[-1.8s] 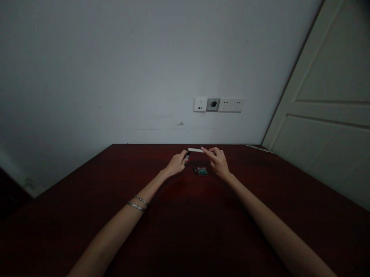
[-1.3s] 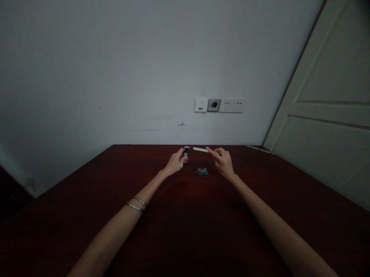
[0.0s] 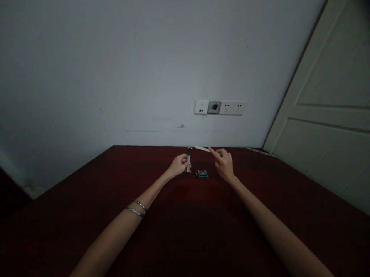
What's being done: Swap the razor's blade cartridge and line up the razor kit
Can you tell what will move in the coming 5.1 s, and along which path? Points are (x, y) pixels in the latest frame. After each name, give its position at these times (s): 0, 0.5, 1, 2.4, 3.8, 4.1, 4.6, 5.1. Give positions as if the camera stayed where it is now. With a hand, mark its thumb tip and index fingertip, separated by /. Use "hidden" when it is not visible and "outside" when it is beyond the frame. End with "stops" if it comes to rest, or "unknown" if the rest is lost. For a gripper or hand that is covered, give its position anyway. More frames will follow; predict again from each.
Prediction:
white toothbrush: (208, 149) (204, 150) (210, 149) (195, 165) (197, 159) (209, 155) (207, 160) (203, 162)
right hand: (217, 157)/(209, 148) (214, 157)/(206, 148) (211, 153)/(208, 155) (195, 166)/(195, 174) (196, 163)/(195, 169) (211, 158)/(211, 162) (211, 162)/(209, 166) (208, 163)/(205, 167)

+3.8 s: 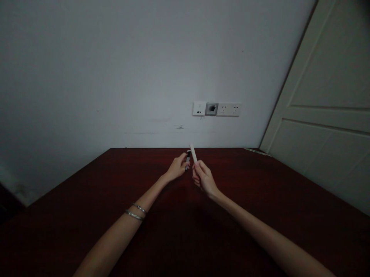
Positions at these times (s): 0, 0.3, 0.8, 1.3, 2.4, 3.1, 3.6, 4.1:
white toothbrush: (195, 161) (207, 156) (205, 161) (201, 163) (204, 159) (201, 159) (199, 162) (199, 165)
left hand: (187, 164)/(190, 161) (185, 162)/(188, 160) (186, 163)/(190, 161) (186, 163)/(191, 160) (191, 168)/(192, 165) (195, 168)/(195, 166) stops
right hand: (195, 165)/(194, 171) (209, 159)/(209, 163) (209, 163)/(207, 167) (206, 164)/(204, 168) (206, 160)/(203, 160) (202, 160)/(200, 166) (198, 165)/(198, 173) (199, 166)/(198, 173)

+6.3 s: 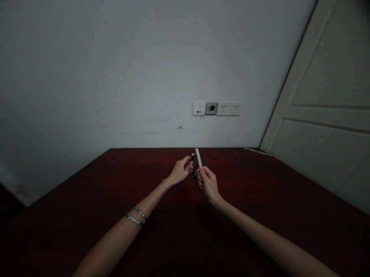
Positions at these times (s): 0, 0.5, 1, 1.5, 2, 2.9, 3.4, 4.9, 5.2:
white toothbrush: (200, 165) (196, 174) (206, 167) (205, 167) (209, 155) (207, 157) (204, 164) (208, 158) (206, 158)
right hand: (199, 170)/(198, 176) (197, 175)/(196, 181) (209, 170)/(209, 176) (211, 170)/(211, 174) (211, 158)/(210, 162) (207, 161)/(206, 167) (203, 166)/(203, 172) (210, 160)/(209, 165) (208, 161)/(208, 166)

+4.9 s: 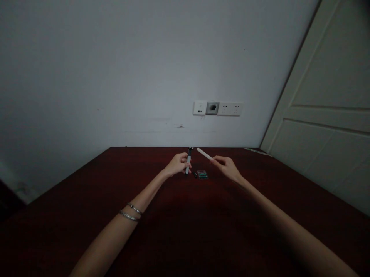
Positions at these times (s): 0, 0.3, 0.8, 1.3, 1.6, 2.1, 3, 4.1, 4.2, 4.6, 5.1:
razor handle, grey and black: (188, 161) (190, 160) (187, 156) (183, 155) (185, 156) (188, 158) (190, 161) (191, 162) (190, 162) (192, 162) (187, 160)
white toothbrush: (209, 158) (207, 157) (212, 164) (208, 177) (201, 188) stops
razor blade cartridge with green strip: hidden hidden hidden hidden hidden hidden hidden (201, 169) (200, 166) (196, 167) (193, 163)
left hand: (192, 165)/(192, 162) (191, 164)/(192, 161) (187, 161)/(190, 158) (186, 159)/(186, 154) (187, 160)/(188, 156) (189, 163)/(190, 159) (193, 164)/(193, 159) (195, 166)/(193, 162) (195, 165)/(193, 162) (196, 167)/(193, 162) (192, 163)/(190, 159)
right hand: (211, 160)/(210, 165) (210, 160)/(209, 165) (214, 166)/(213, 171) (211, 178)/(207, 180) (203, 190)/(198, 188) (202, 190)/(196, 187) (202, 173)/(201, 174) (204, 168)/(203, 170) (203, 166)/(202, 168) (198, 165)/(197, 167) (198, 168)/(193, 165)

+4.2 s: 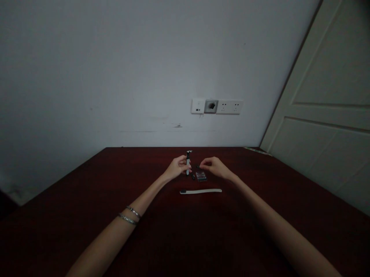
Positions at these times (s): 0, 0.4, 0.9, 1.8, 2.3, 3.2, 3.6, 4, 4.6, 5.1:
razor blade cartridge with green strip: (198, 168) (194, 169) (190, 165) (195, 154) (193, 151) (191, 152) (191, 153) (191, 154) (191, 155) (190, 152)
left hand: (193, 167)/(190, 163) (193, 169)/(191, 164) (190, 165)/(187, 161) (189, 164)/(186, 160) (191, 167)/(189, 164) (194, 170)/(191, 167) (194, 169)/(190, 169) (194, 169)/(189, 172) (193, 167)/(190, 172) (191, 164)/(191, 164)
right hand: (201, 167)/(200, 169) (196, 167)/(195, 169) (195, 170)/(190, 167) (200, 153)/(198, 154) (197, 150)/(196, 152) (195, 151)/(194, 152) (195, 152)/(194, 153) (195, 154)/(194, 156) (195, 155)/(194, 156) (198, 151)/(196, 151)

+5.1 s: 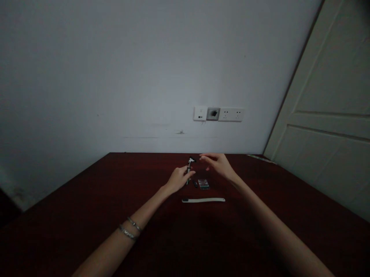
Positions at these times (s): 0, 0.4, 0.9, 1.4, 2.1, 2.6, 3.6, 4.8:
razor handle, grey and black: (188, 170) (185, 169) (186, 172) (188, 184) (189, 188) stops
razor blade cartridge with green strip: (193, 159) (180, 154) (185, 158) (185, 173) (185, 175) hidden hidden hidden
dark razor blade cartridge: (196, 184) (196, 184) (196, 184) (196, 184) (196, 184) (197, 184) (198, 165) (202, 175)
left hand: (194, 172)/(194, 171) (187, 162)/(189, 162) (187, 165)/(189, 172) (180, 163)/(180, 171) (186, 174)/(186, 176) (198, 188)/(195, 185) (195, 165)/(199, 167) (198, 173)/(203, 175)
right hand: (201, 158)/(199, 158) (192, 171)/(194, 177) (188, 181)/(189, 185) (188, 192)/(193, 195) (196, 174)/(203, 182) (212, 171)/(215, 178) (207, 165)/(201, 165) (203, 173)/(204, 175)

